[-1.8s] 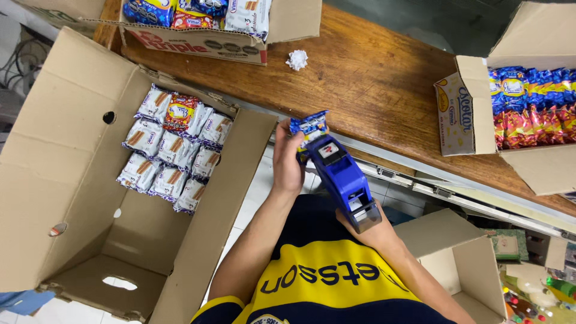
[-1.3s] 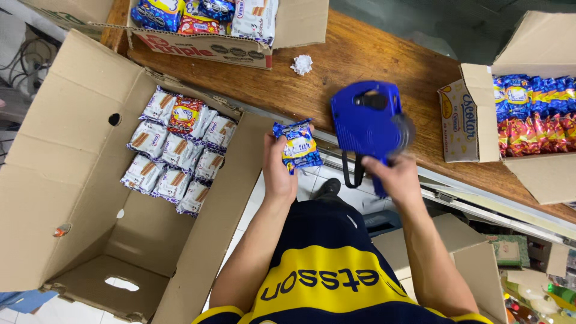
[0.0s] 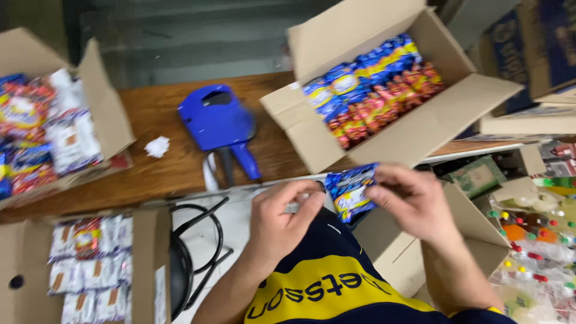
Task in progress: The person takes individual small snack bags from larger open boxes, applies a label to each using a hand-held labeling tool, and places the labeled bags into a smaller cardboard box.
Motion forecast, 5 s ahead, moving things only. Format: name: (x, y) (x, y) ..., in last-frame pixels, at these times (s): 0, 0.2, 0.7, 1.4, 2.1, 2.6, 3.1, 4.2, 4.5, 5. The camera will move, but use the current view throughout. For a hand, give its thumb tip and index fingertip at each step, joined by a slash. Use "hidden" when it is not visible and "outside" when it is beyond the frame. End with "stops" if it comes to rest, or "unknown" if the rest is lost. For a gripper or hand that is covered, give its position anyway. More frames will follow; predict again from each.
blue snack bag: (352, 192) (430, 106) (362, 73) (354, 78) (372, 72) stops
blue snack bag: outside outside outside outside outside outside outside outside outside (120, 171)
left hand: (325, 193)/(320, 186) (379, 160)/(368, 149) (364, 118)/(351, 102) (359, 115)/(358, 93) (251, 191)/(244, 185) outside outside outside outside (68, 183)/(53, 180)
right hand: (361, 197)/(363, 177) (459, 97)/(453, 82) (376, 58)/(370, 54) (368, 83)/(364, 65) (269, 144)/(289, 134) (38, 152)/(39, 147) outside outside outside (153, 181)/(140, 147)

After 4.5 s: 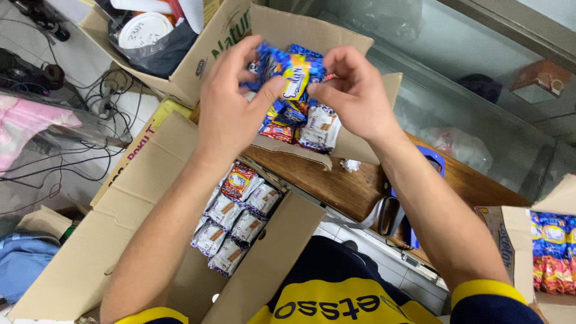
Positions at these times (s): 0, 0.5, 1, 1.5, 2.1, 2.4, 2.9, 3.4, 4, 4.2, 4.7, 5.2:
blue snack bag: (292, 74) (429, 213) (497, 276) (529, 299) (526, 304) (519, 305) (517, 311) (495, 309) (426, 273) (405, 251) (407, 242) (388, 237)
left hand: (285, 83)/(261, 41) (428, 212)/(428, 207) (509, 300)/(520, 301) outside outside outside outside outside (411, 283)/(409, 282) (384, 252)/(384, 248) (348, 168)/(349, 164) (357, 184)/(360, 180)
right hand: (310, 92)/(323, 74) (427, 229)/(430, 195) (480, 299)/(492, 273) (515, 321)/(528, 293) (509, 322)/(521, 295) (499, 322)/(513, 298) outside/(518, 301) (486, 321)/(495, 297) (429, 287)/(431, 263) (417, 268)/(426, 251) (411, 258)/(424, 247) (397, 251)/(406, 239)

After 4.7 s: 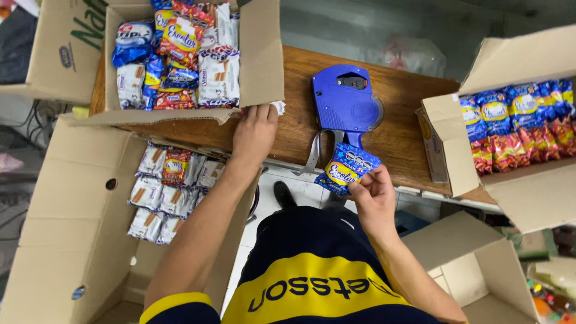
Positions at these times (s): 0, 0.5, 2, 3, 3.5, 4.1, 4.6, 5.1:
blue labeling gun: (346, 102) (346, 102) (368, 191) (335, 201) (353, 145) (355, 111) stops
blue snack bag: (347, 169) (330, 170) (287, 156) (288, 146) (297, 154) (363, 177) outside outside
left hand: (270, 114)/(271, 109) (278, 127)/(281, 122) (289, 163)/(284, 150) (281, 157)/(282, 147) (293, 160)/(290, 145) (362, 191)/(357, 167) (575, 149)/(573, 119) (562, 91)/(556, 94)
right hand: (351, 184)/(362, 168) (340, 181)/(346, 167) (338, 233)/(347, 202) (322, 240)/(334, 237) (345, 174)/(358, 159) (396, 179)/(390, 160) outside outside

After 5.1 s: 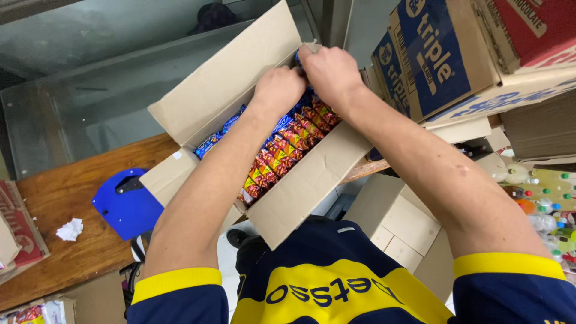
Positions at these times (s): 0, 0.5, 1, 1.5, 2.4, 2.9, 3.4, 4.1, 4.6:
blue snack bag: (301, 61) (302, 68) (309, 73) (311, 72) (311, 82) (314, 79) (306, 78) (301, 85) (301, 85)
left hand: (295, 84)/(297, 87) (298, 86)/(299, 88) (297, 81)/(297, 83) (303, 77)/(301, 83) (300, 79)/(300, 89) (307, 87)/(307, 90) (301, 88)/(301, 93) (169, 236)/(175, 227) outside
right hand: (318, 66)/(312, 59) (321, 73)/(315, 61) (321, 78)/(322, 80) (326, 82)/(326, 85) (324, 95)/(325, 95) (324, 98)/(330, 105) (323, 95)/(319, 85) (251, 158)/(253, 164) (18, 313)/(27, 311)

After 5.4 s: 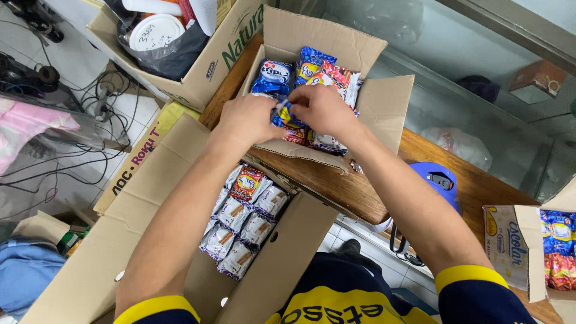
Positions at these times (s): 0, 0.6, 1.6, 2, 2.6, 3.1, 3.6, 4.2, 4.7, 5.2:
blue snack bag: (284, 112) (344, 145) (479, 283) (493, 293) (436, 270) (375, 251) (347, 245) (340, 248) (336, 256) (338, 258)
left hand: (289, 136)/(273, 114) (337, 155)/(335, 133) (467, 289)/(451, 268) (471, 297)/(459, 279) (421, 277)/(408, 256) (368, 262)/(356, 241) (334, 257)/(330, 238) (331, 260)/(322, 239) (322, 266)/(318, 252) (323, 266)/(320, 252)
right hand: (294, 108)/(288, 100) (356, 154)/(358, 133) (484, 283)/(487, 284) (506, 296)/(507, 296) (445, 276)/(446, 276) (384, 250)/(388, 256) (368, 242)/(369, 248) (352, 248)/(352, 248) (350, 249)/(348, 247) (352, 261)/(352, 251)

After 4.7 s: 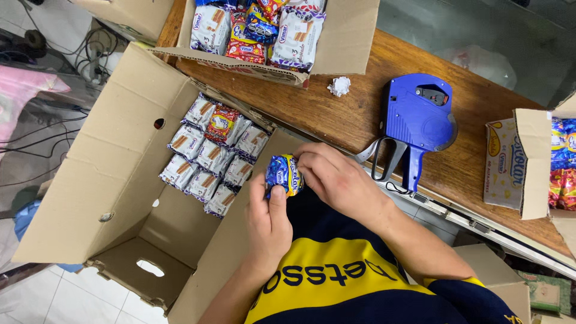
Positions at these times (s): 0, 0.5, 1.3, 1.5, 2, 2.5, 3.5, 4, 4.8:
blue labeling gun: (420, 117) (420, 117) (420, 117) (420, 117) (420, 117) (420, 117) (414, 115) (409, 128) (435, 213)
blue snack bag: (284, 176) (289, 179) (293, 180) (292, 181) (281, 182) (281, 182) (331, 181) (355, 219) (358, 206)
left hand: (273, 189)/(275, 176) (278, 189)/(281, 178) (283, 188)/(282, 178) (281, 186)/(282, 175) (266, 189)/(269, 179) (266, 190)/(269, 178) (325, 189)/(320, 176) (365, 230)/(340, 201) (351, 206)/(346, 199)
right hand: (297, 165)/(297, 164) (303, 179)/(301, 168) (307, 166)/(307, 169) (310, 163)/(310, 166) (341, 83)/(349, 95) (353, 103)/(339, 89) (410, 162)/(426, 156) (420, 182)/(431, 163) (424, 262)/(430, 260)

